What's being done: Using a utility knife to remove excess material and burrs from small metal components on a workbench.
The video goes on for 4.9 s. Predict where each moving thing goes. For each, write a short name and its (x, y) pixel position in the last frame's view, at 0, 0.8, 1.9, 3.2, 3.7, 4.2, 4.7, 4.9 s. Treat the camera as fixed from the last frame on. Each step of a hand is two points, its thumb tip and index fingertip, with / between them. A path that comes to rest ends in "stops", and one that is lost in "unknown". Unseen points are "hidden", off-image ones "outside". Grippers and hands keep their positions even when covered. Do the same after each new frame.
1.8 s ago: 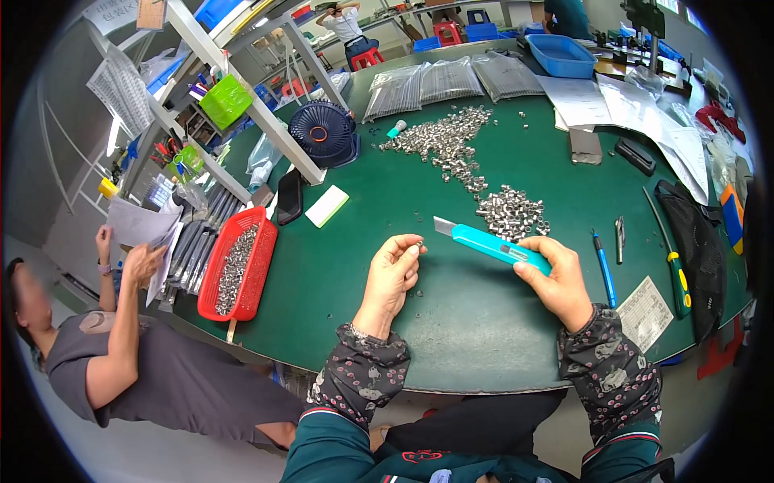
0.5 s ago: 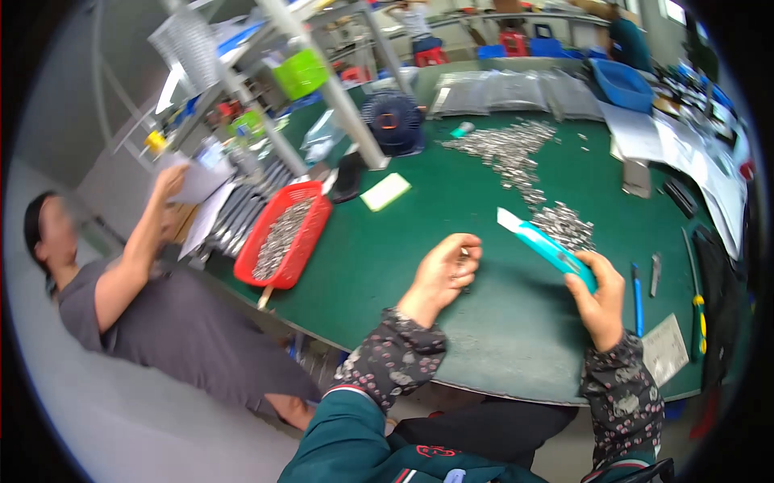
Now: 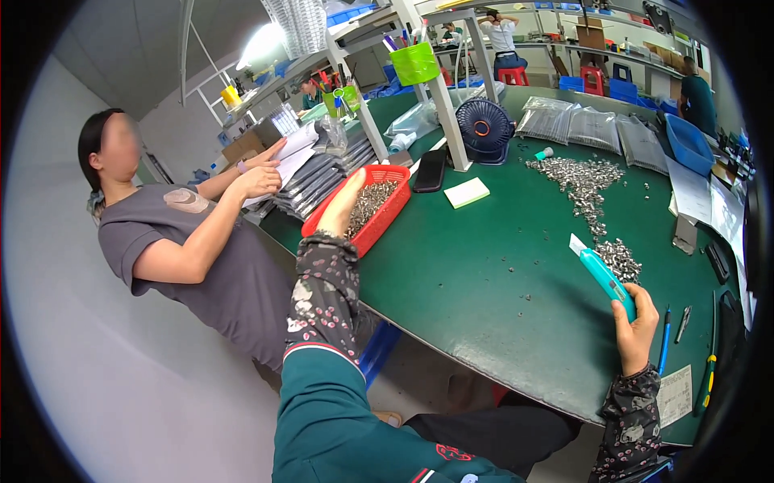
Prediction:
teal utility knife: (603, 277) (610, 271) (635, 260) (696, 249) (693, 246) (689, 243) stops
left hand: (360, 171)/(370, 169) (449, 300)/(438, 273) (455, 302)/(443, 276) (627, 309)/(637, 285) (625, 300)/(625, 290) (623, 304)/(622, 295) (592, 229)/(597, 242) (580, 239)/(587, 244)
right hand: (618, 303)/(627, 290) (625, 299)/(633, 285) (641, 296)/(652, 282) (678, 264)/(677, 269) (674, 263)/(672, 269) (670, 262)/(668, 268) stops

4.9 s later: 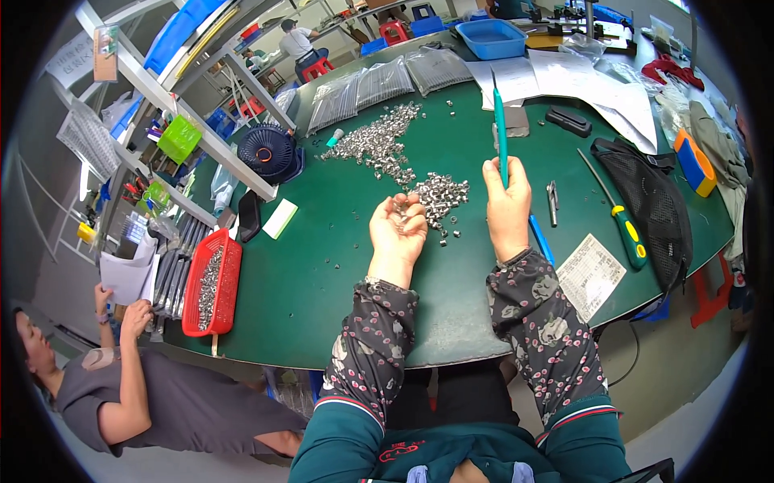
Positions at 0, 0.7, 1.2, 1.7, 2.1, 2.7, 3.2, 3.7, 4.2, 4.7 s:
teal utility knife: (501, 130) (496, 130) (491, 131) (492, 132) (492, 132) (488, 134) (473, 153) (367, 199) (355, 250) (353, 258)
handful of small metal parts: (400, 214) hidden hidden hidden hidden (398, 240) (307, 266) (301, 256) (303, 250) (308, 253)
left hand: (392, 196)/(398, 198) (459, 224)/(445, 226) (466, 224)/(452, 224) (459, 232)/(453, 230) (461, 234)/(451, 234) (394, 215)/(399, 222) (295, 241)/(303, 244) (294, 244)/(304, 248) (299, 245)/(305, 242) (303, 249)/(309, 246)
right hand: (488, 163)/(491, 169) (484, 164)/(487, 169) (481, 166)/(484, 170) (481, 165)/(484, 169) (481, 166)/(484, 170) (479, 166)/(484, 173) (470, 182)/(477, 185) (376, 228)/(386, 219) (370, 265)/(379, 251) (369, 268)/(377, 260)

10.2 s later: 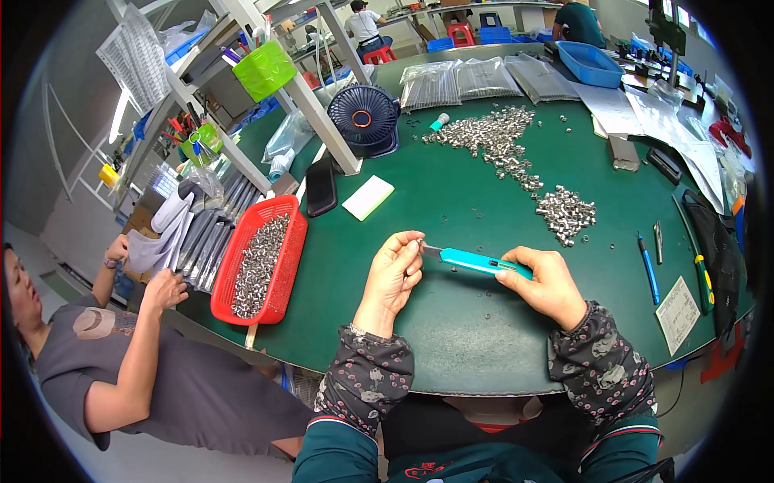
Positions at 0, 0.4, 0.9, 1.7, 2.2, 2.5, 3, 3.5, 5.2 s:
teal utility knife: (476, 262) (479, 262) (482, 253) (488, 233) (496, 227) (482, 251) (477, 262) (480, 260) (487, 245)
right hand: (500, 278)/(506, 267) (503, 275)/(506, 273) (506, 272)/(517, 256) (513, 263)/(525, 245) (524, 256)/(527, 236) (509, 272)/(516, 251) (501, 281)/(510, 264) (503, 279)/(512, 268) (516, 266)/(521, 244)

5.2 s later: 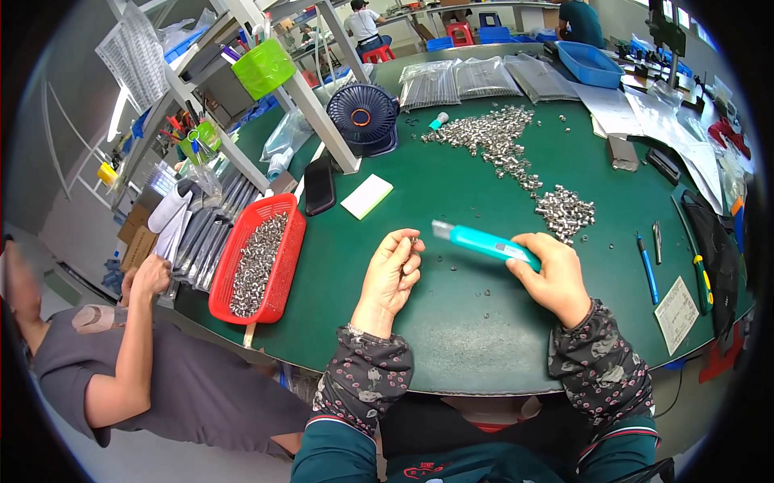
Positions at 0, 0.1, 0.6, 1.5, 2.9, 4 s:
teal utility knife: (486, 244) (479, 254) (478, 262) (474, 261) (484, 243) (479, 248)
handful of small metal parts: (412, 243) (411, 243) (417, 250) (415, 246) (272, 234) (414, 243)
left hand: (404, 240)/(413, 235) (404, 239)/(413, 235) (409, 241)/(420, 242) (406, 239)/(415, 239) (269, 216)/(271, 216) (404, 230)/(420, 239)
right hand: (515, 265)/(520, 244) (509, 271)/(512, 254) (504, 277)/(509, 263) (500, 277)/(505, 271) (510, 262)/(519, 248) (502, 270)/(512, 255)

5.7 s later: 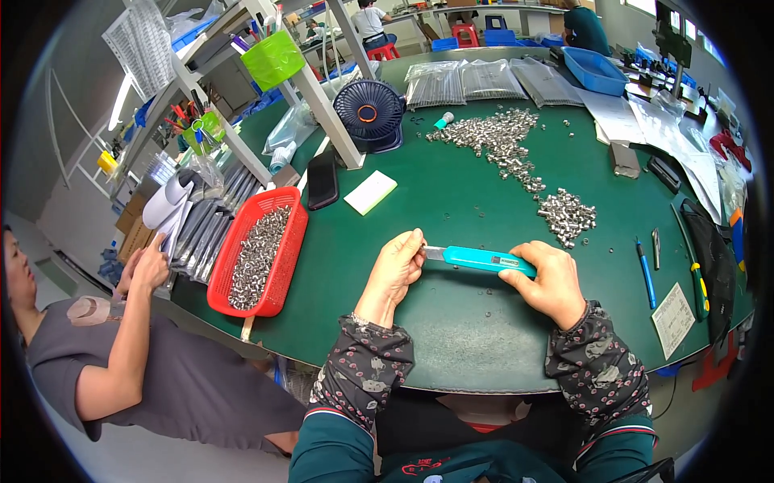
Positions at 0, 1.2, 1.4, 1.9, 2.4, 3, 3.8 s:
teal utility knife: (480, 260) (481, 255) (480, 254) (480, 256) (482, 255) (495, 229) (482, 249)
left hand: (415, 228)/(422, 246) (413, 231)/(418, 228) (416, 235)/(419, 229) (418, 238)/(419, 231) (420, 237)/(425, 232) (417, 234)/(424, 231) (410, 230)/(419, 226)
right hand: (506, 275)/(515, 260) (505, 273)/(514, 264) (504, 273)/(513, 267) (504, 272)/(509, 271) (507, 271)/(516, 265) (522, 253)/(535, 239) (507, 268)/(514, 253)

